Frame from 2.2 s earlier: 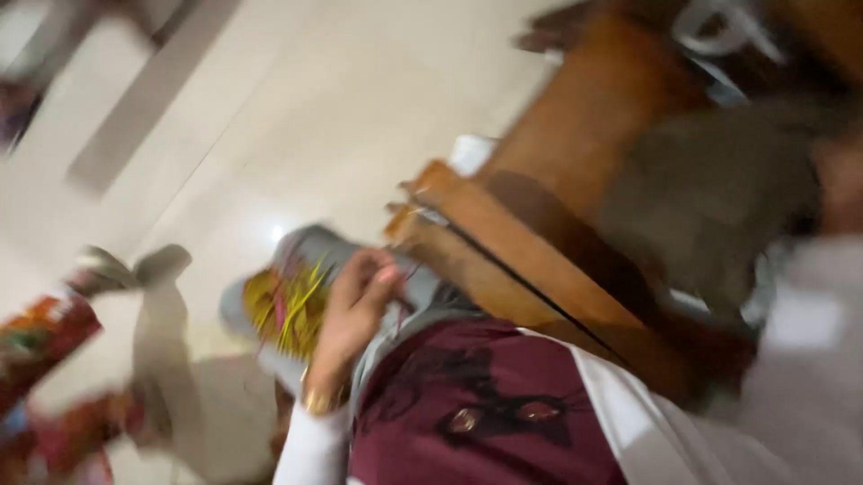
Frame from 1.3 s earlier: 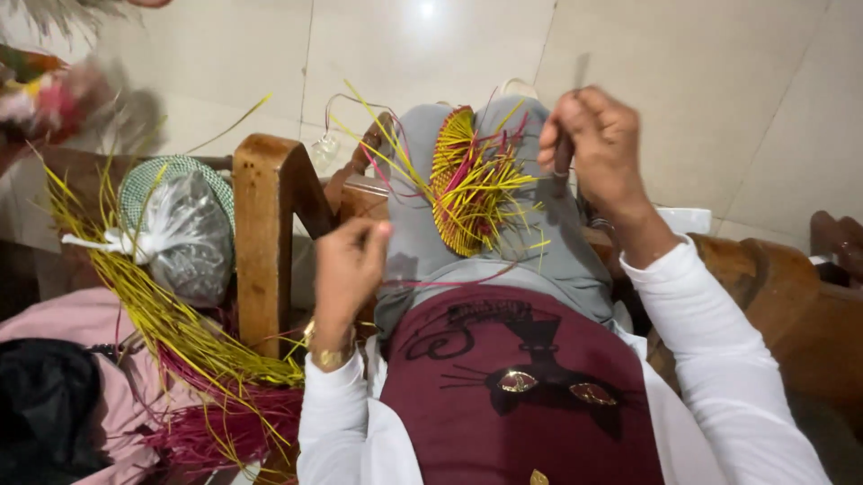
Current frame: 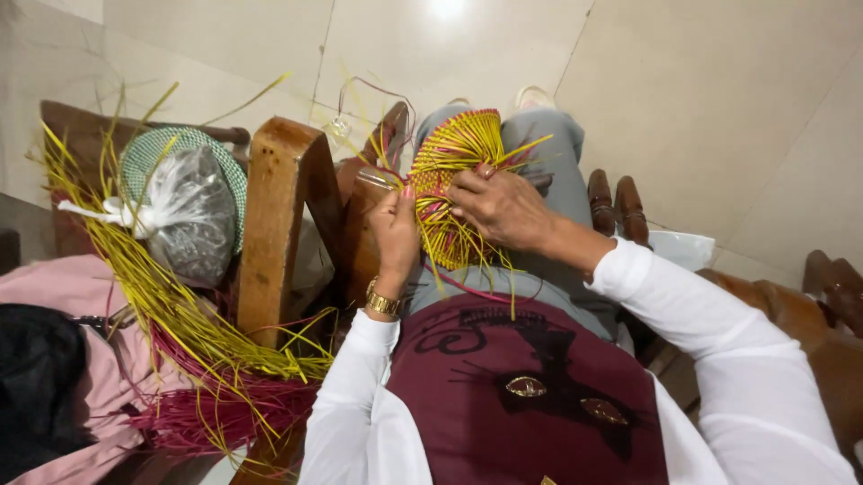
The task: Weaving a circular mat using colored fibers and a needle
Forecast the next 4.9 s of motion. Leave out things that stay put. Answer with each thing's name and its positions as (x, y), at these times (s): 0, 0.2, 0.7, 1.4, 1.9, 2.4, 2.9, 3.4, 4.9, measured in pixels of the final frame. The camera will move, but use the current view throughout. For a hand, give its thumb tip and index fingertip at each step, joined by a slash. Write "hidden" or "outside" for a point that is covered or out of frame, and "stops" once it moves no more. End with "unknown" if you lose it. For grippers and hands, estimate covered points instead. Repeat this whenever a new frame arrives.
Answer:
round yellow woven mat with pink star: (458, 186) (452, 184) (450, 185) (450, 180) (478, 190) (509, 179) (505, 179) (500, 212) (490, 202)
dark metal weaving needle: hidden hidden hidden hidden (701, 147) (560, 186) (576, 219) hidden (567, 229)
left hand: (407, 191)/(415, 209) (424, 188)/(423, 187) (431, 189)/(431, 194) (439, 192)/(437, 192) (518, 254)/(526, 218) (520, 233)/(539, 171) (532, 245)/(543, 164) (538, 256)/(539, 178) (518, 254)/(536, 178)
right hand: (453, 210)/(448, 196) (449, 212)/(445, 194) (465, 188)/(457, 187) (478, 179)/(458, 174) (690, 161)/(700, 140) (565, 204)/(560, 184) (559, 225)/(578, 204) (566, 188)/(541, 147) (567, 241)/(559, 226)

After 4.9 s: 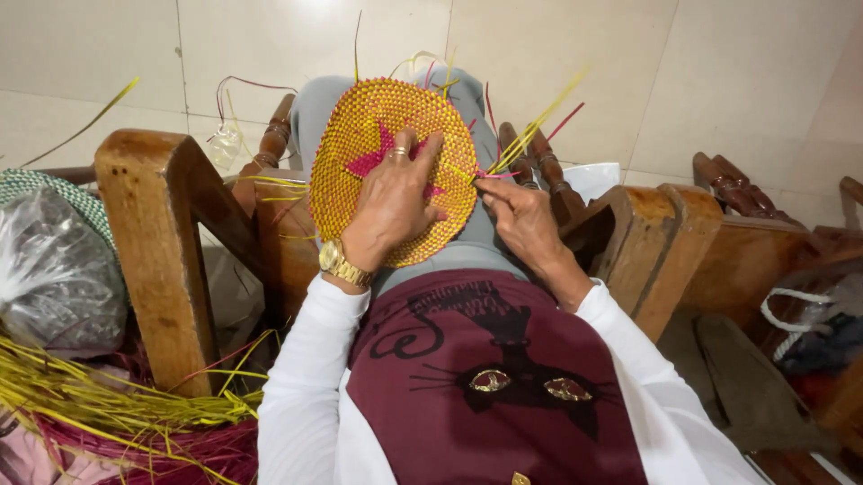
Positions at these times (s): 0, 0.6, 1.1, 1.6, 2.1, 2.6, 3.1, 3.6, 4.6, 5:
left hand: (442, 221)/(438, 138) (436, 221)/(440, 143) (439, 222)/(441, 143) (442, 217)/(459, 166) (445, 215)/(465, 180) (444, 213)/(463, 181) (443, 215)/(463, 180) (444, 213)/(460, 178) (440, 214)/(442, 160) (440, 215)/(426, 144)

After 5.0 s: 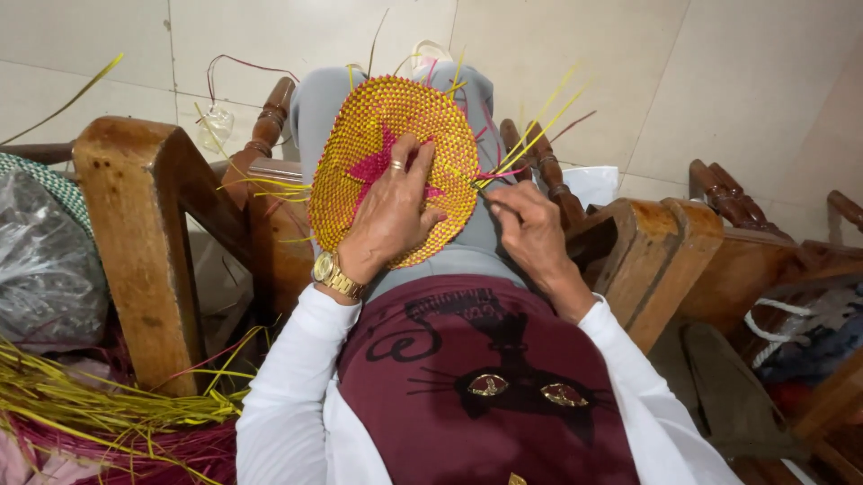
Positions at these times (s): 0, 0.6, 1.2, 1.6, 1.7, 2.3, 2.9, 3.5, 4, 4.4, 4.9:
dark metal weaving needle: (487, 197) (479, 188) (475, 187) (478, 189) (477, 185) stops
pink fiber strand: hidden hidden hidden hidden hidden hidden (434, 173) (426, 172) (431, 160) (421, 155) (422, 159)
left hand: (441, 219)/(431, 145) (440, 219)/(427, 144) (441, 221)/(429, 144) (439, 223)/(432, 148) (439, 223)/(432, 147) (442, 221)/(430, 144) (434, 180)/(450, 177) (415, 158)/(442, 173) (432, 167)/(434, 158) (419, 162)/(427, 157) (424, 163)/(427, 161)
right hand: (493, 203)/(484, 195) (488, 194)/(477, 191) (482, 198)/(468, 186) (488, 210)/(470, 190) (487, 209)/(469, 189) (476, 186)/(475, 187) (479, 196)/(482, 183) (483, 190)/(483, 180) (479, 189)/(483, 180) (476, 190)/(476, 181) (478, 188)/(476, 181)

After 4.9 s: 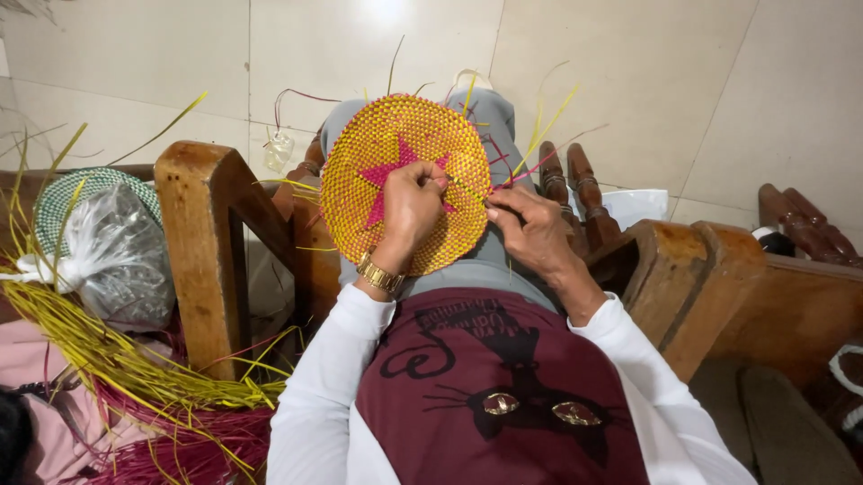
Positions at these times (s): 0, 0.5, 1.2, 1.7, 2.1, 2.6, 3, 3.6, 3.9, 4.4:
round yellow woven mat with pink star: (405, 183) (407, 183) (407, 185) (410, 183) (411, 182) (406, 184) (407, 187) (403, 189) stops
dark metal weaving needle: (485, 201) (486, 199) (486, 199) (490, 204) (508, 229) (544, 257) (597, 286) (488, 195) (465, 146) (506, 137)
pink fiber strand: (442, 179) (443, 178) (451, 167) (472, 188) (489, 203) (512, 226) (506, 219) (433, 184) (442, 181) (465, 131)
left hand: (444, 183)/(447, 182) (446, 180)/(449, 182) (456, 176)/(452, 172) (453, 179)/(454, 181) (453, 178)/(450, 182) (433, 187)/(438, 187) (420, 189)/(429, 189) (433, 193)/(431, 192) (444, 182)/(453, 166) (462, 174)/(465, 148)
right hand: (487, 207)/(485, 200) (488, 207)/(485, 201) (491, 205)/(486, 200) (500, 218)/(483, 199) (531, 244)/(505, 217) (584, 287)/(558, 265) (603, 302)/(606, 279) (467, 214)/(471, 198) (445, 180)/(434, 170) (454, 155)/(457, 146)

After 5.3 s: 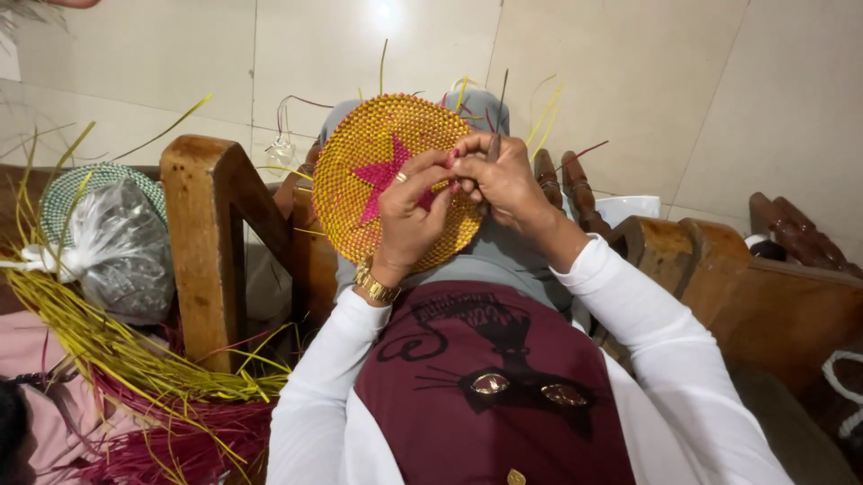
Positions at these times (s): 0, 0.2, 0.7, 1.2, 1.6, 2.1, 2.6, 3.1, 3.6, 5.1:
dark metal weaving needle: (499, 119) (497, 122) (488, 131) (467, 166) (480, 147) (479, 161) (499, 143) (503, 124) (490, 134) (557, 114)
pink fiber strand: (452, 164) (453, 163) (445, 158) (438, 163) (445, 163) (443, 163) (451, 165) (456, 167) (451, 162) (467, 150)
left hand: (454, 181)/(454, 173) (457, 180)/(457, 175) (440, 156)/(426, 156) (433, 159)/(430, 147) (433, 160)/(431, 160) (443, 165)/(444, 155) (450, 169)/(452, 163) stops
right hand: (452, 166)/(456, 160) (452, 169)/(455, 161) (441, 168)/(444, 161) (442, 168)/(437, 162) (454, 160)/(446, 161) (443, 161)/(438, 163) (451, 163)/(447, 158) (461, 162)/(454, 154) (448, 166)/(449, 156) (486, 129)/(486, 132)

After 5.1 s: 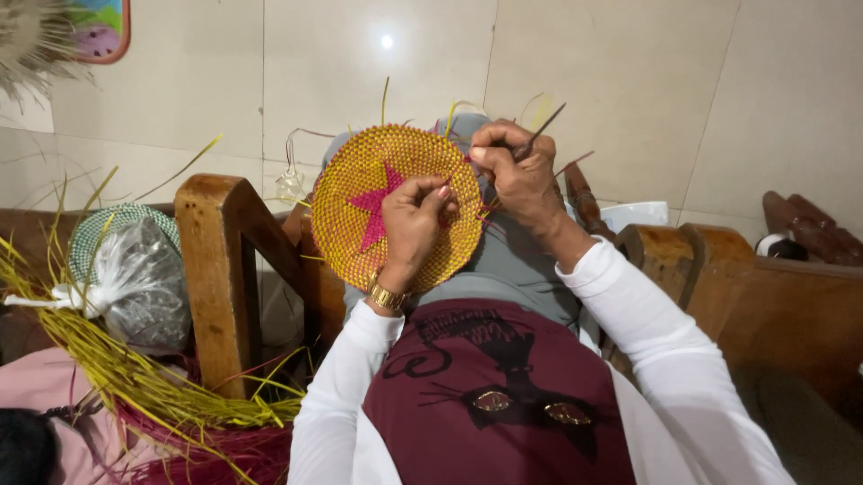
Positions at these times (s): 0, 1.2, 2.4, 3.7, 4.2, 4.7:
dark metal weaving needle: (539, 131) (545, 292) hidden (380, 230) (384, 249) (390, 225)
pink fiber strand: (458, 170) (498, 259) (307, 261) (347, 229) (357, 236) (376, 253)
left hand: (446, 189)/(445, 181) (466, 266)/(445, 222) (372, 246)/(370, 239) (361, 242)/(360, 232) (367, 238)/(370, 233) (346, 239)/(347, 239)
right hand: (473, 149)/(473, 152) (532, 307)/(526, 304) (474, 221)/(474, 210) (374, 244)/(361, 232) (369, 248)/(370, 257) (373, 238)/(370, 235)

